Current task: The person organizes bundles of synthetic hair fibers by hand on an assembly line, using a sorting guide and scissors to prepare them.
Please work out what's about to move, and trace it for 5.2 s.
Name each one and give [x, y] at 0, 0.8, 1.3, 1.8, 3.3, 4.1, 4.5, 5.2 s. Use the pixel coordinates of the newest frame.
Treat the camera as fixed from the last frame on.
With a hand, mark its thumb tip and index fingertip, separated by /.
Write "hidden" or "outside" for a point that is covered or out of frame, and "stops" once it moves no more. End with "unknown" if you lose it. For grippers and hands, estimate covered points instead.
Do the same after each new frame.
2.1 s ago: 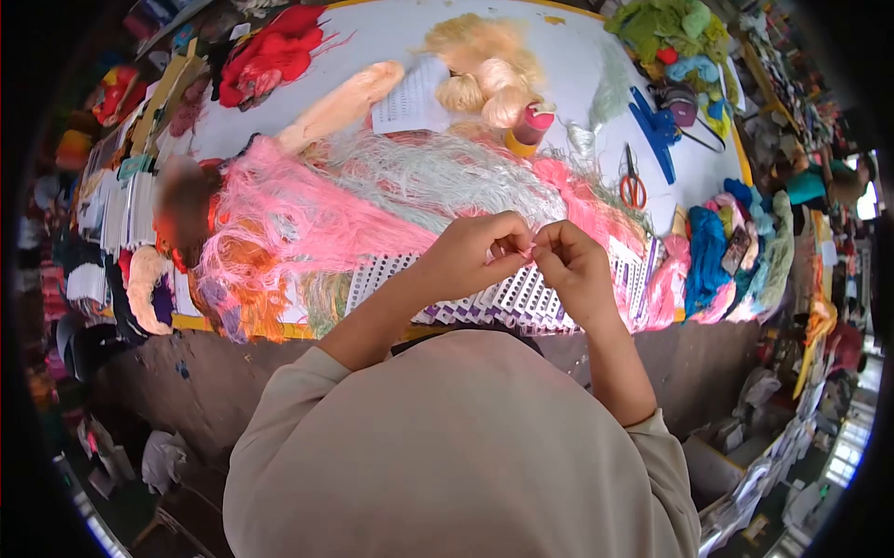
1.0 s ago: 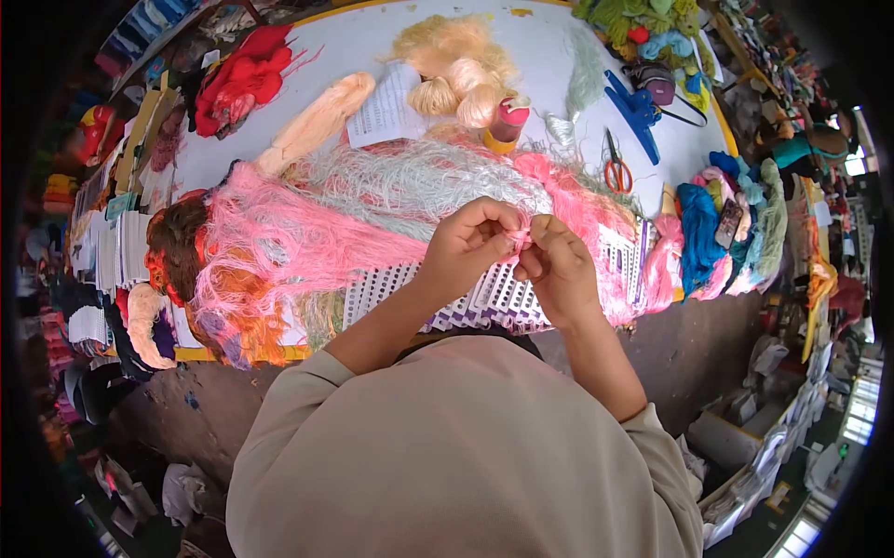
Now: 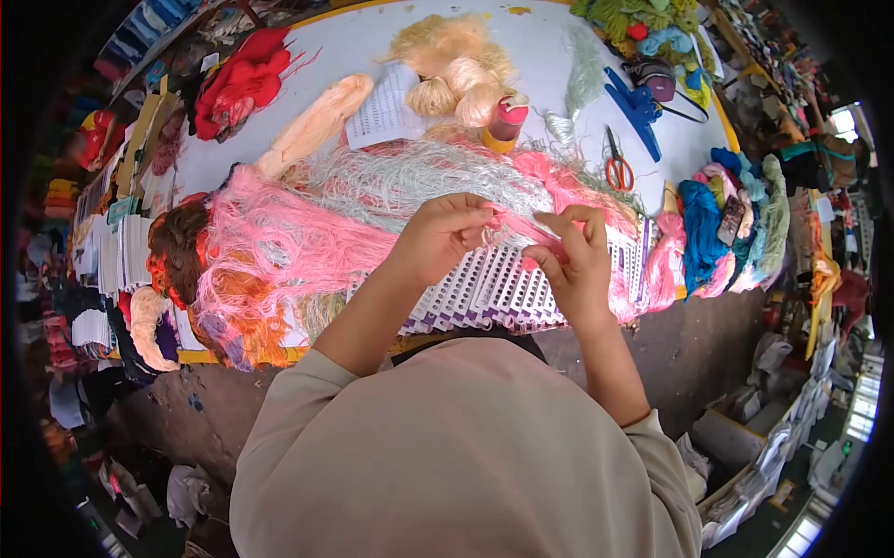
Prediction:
thick coral-pink fiber bundle: [567, 193] [567, 193] [567, 193] [567, 193] [567, 193] [567, 193] [558, 185] [564, 154]
thin pink fiber bundle: [520, 227] [514, 222] [502, 227] [495, 193] [192, 213] [447, 250] [385, 242] [462, 225]
left hand: [483, 215]/[490, 213] [493, 219]/[498, 220] [492, 210]/[493, 210] [468, 202]/[469, 197] [120, 191]/[116, 201] [436, 223]/[455, 230] [403, 237]/[399, 222] [525, 218]/[525, 201]
right hand: [541, 235]/[547, 225] [531, 221]/[532, 216] [517, 227]/[520, 214] [539, 203]/[532, 200] [675, 224]/[672, 231] [502, 287]/[499, 238] [558, 191]/[558, 183] [563, 181]/[549, 181]

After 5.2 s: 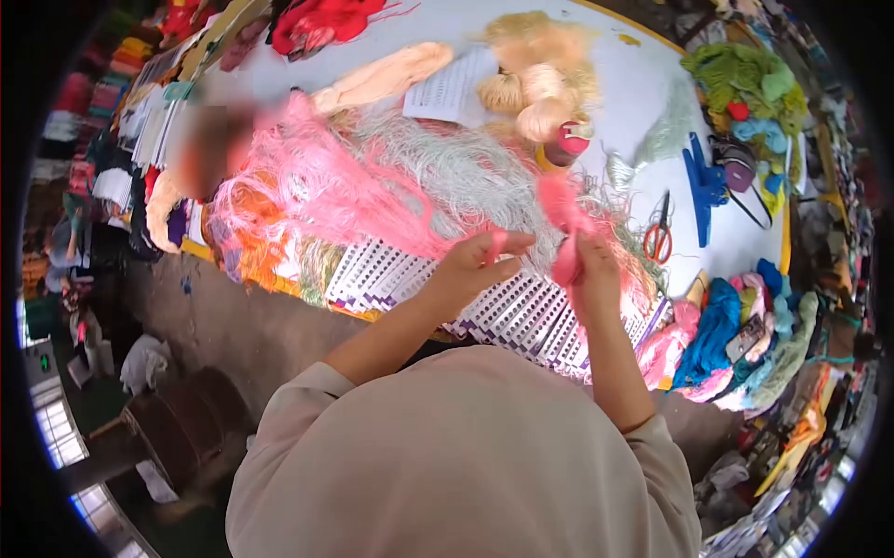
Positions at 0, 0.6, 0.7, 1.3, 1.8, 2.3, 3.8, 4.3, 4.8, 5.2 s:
thick coral-pink fiber bundle: [570, 226] [411, 261] [398, 262] [380, 270] [389, 266] [393, 272] [408, 274] [397, 274] stops
left hand: [519, 264]/[530, 245] [419, 283]/[398, 278] [400, 285]/[382, 281] [400, 305]/[380, 299] [417, 309]/[411, 313] [407, 301]/[414, 303] [423, 274]/[422, 274] [404, 257]/[418, 261] [397, 220]/[407, 234] [398, 232]/[404, 240]
right hand: [582, 239]/[569, 232] [444, 293]/[449, 278] [435, 295]/[437, 281] [407, 306]/[410, 302] [425, 324]/[430, 322] [429, 322]/[430, 311] [450, 289]/[452, 280] [444, 288]/[455, 269] [439, 294]/[452, 264] [463, 293]/[470, 256]

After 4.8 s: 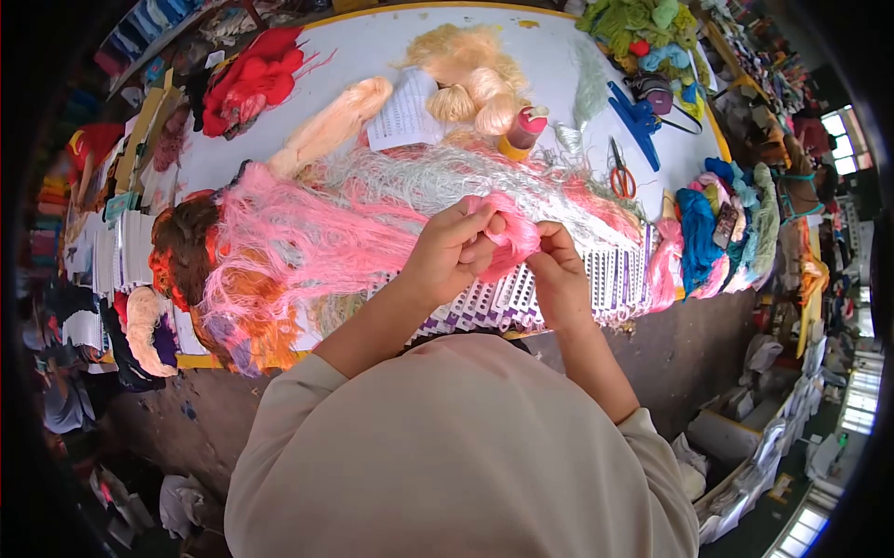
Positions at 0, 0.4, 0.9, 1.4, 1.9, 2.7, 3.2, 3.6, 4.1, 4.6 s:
thick coral-pink fiber bundle: [510, 234] [515, 235] [508, 232] [496, 233] [534, 177] [508, 227] [442, 158] [371, 110] [393, 224] [376, 239]
left hand: [481, 204]/[494, 213] [500, 207]/[502, 214] [517, 224]/[504, 220] [525, 197]/[524, 202] [464, 214]/[456, 213] [462, 222]/[494, 234] [352, 56]/[405, 39] outside [397, 175]/[398, 179] [351, 259]/[365, 253]
right hand: [526, 260]/[528, 230] [551, 246]/[543, 216] [540, 222]/[538, 199] [538, 234]/[533, 177] [618, 176]/[607, 166] [567, 200]/[540, 191] [571, 269]/[566, 260] [588, 264]/[591, 262] unknown

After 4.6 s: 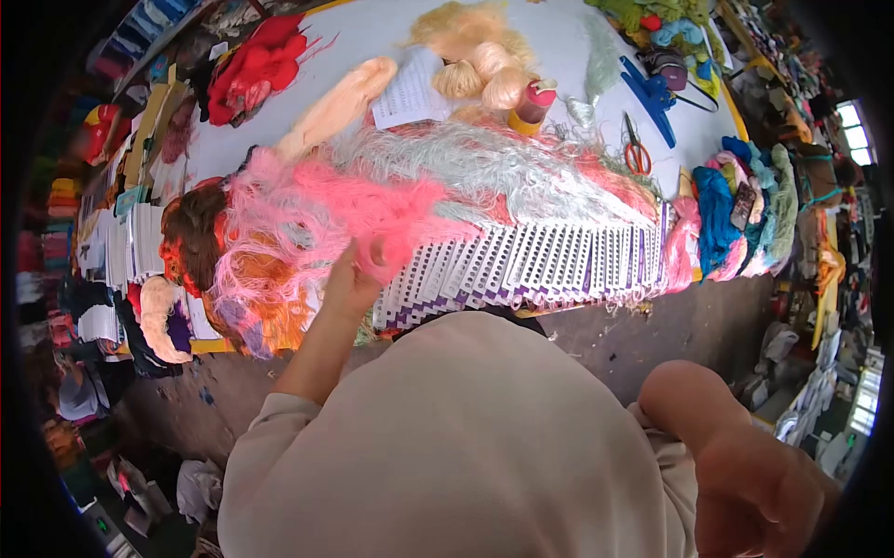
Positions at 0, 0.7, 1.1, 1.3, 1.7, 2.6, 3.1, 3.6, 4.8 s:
thick coral-pink fiber bundle: [380, 216] [412, 209] [421, 210] [421, 211] [414, 214] [413, 217] [416, 217] [408, 217] [403, 214]
thin pink fiber strand: hidden hidden hidden hidden hidden hidden hidden [542, 209] [515, 248]
left hand: [354, 237]/[369, 231] [515, 202]/[537, 190] [531, 212]/[543, 205] [528, 207]/[541, 207] [511, 196]/[537, 199] [518, 209]/[543, 209] [517, 206]/[544, 206] [511, 199]/[533, 204] [505, 242]/[505, 258]

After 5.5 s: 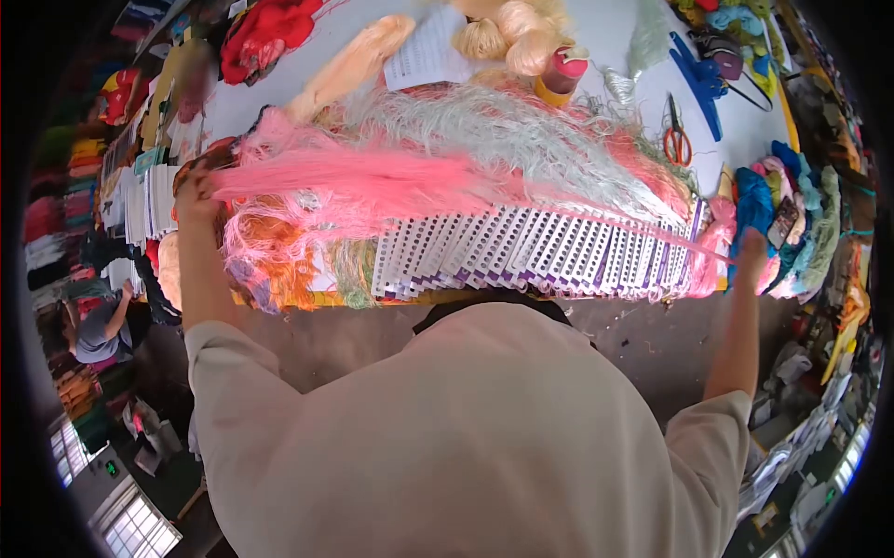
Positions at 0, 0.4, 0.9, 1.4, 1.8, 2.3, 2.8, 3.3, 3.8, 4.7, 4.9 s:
thick coral-pink fiber bundle: [342, 179] [368, 182] [404, 196] [422, 186] [421, 186] [407, 190] [417, 183] [403, 172] [378, 180] [328, 227] [331, 228]
thin pink fiber strand: [643, 232] [664, 272] [605, 234] [606, 233] [604, 233] [599, 234] [513, 212] [472, 192] [462, 195] hidden hidden
left hand: [200, 166]/[203, 160] [316, 169]/[326, 158] [507, 217]/[499, 219] [517, 209]/[514, 215] [515, 210]/[509, 217] [484, 201]/[484, 205] [511, 212]/[516, 212] [405, 166]/[411, 173] [409, 159]/[428, 166] [420, 200]/[458, 200] [434, 210]/[469, 204]
right hand: [750, 234]/[747, 231] [676, 201]/[673, 205] [523, 212]/[522, 209] [523, 209]/[525, 207] [523, 210]/[525, 209] [521, 218]/[523, 212] [518, 214]/[521, 210] [515, 219]/[525, 206] [492, 206]/[499, 200] [473, 217]/[465, 215] [460, 222]/[456, 221]

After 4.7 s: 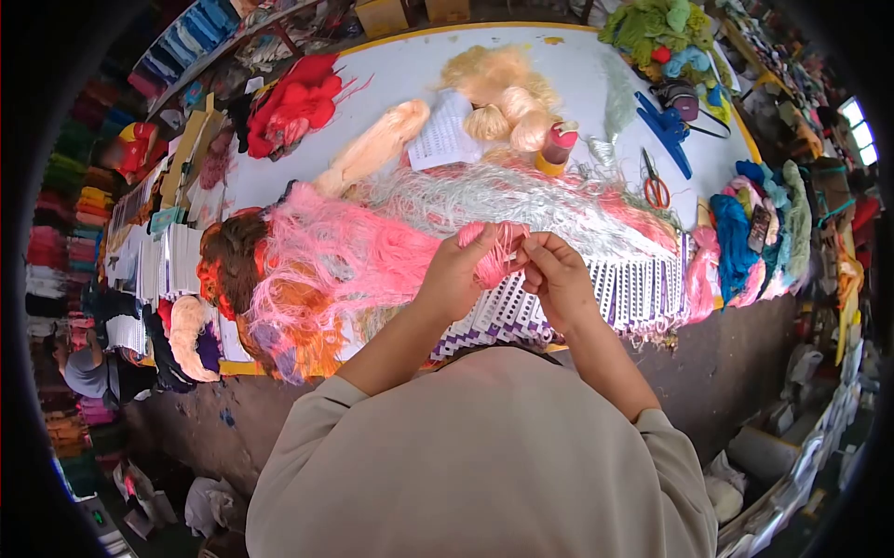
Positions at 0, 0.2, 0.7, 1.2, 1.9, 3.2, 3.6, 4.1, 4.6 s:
thick coral-pink fiber bundle: [412, 257] [413, 258] [415, 259] [417, 258] [416, 260] [405, 254] [418, 245] [452, 251] [463, 246]
thin pink fiber strand: hidden hidden hidden hidden [532, 235] [609, 289] [678, 296] [625, 277] [626, 274]
left hand: [496, 228]/[518, 231] [505, 235]/[524, 235] [503, 232]/[530, 233] [497, 226]/[529, 231] [513, 235]/[533, 229] [322, 225]/[322, 220] [382, 230]/[392, 224] [540, 266]/[540, 275] [547, 265]/[547, 270]
right hand: [530, 243]/[522, 244] [520, 248]/[515, 250] [519, 254]/[516, 255] [539, 243]/[534, 246] [547, 246]/[545, 249] [679, 270]/[676, 270] [690, 258]/[687, 257] [553, 266]/[553, 265] [554, 263]/[555, 264]

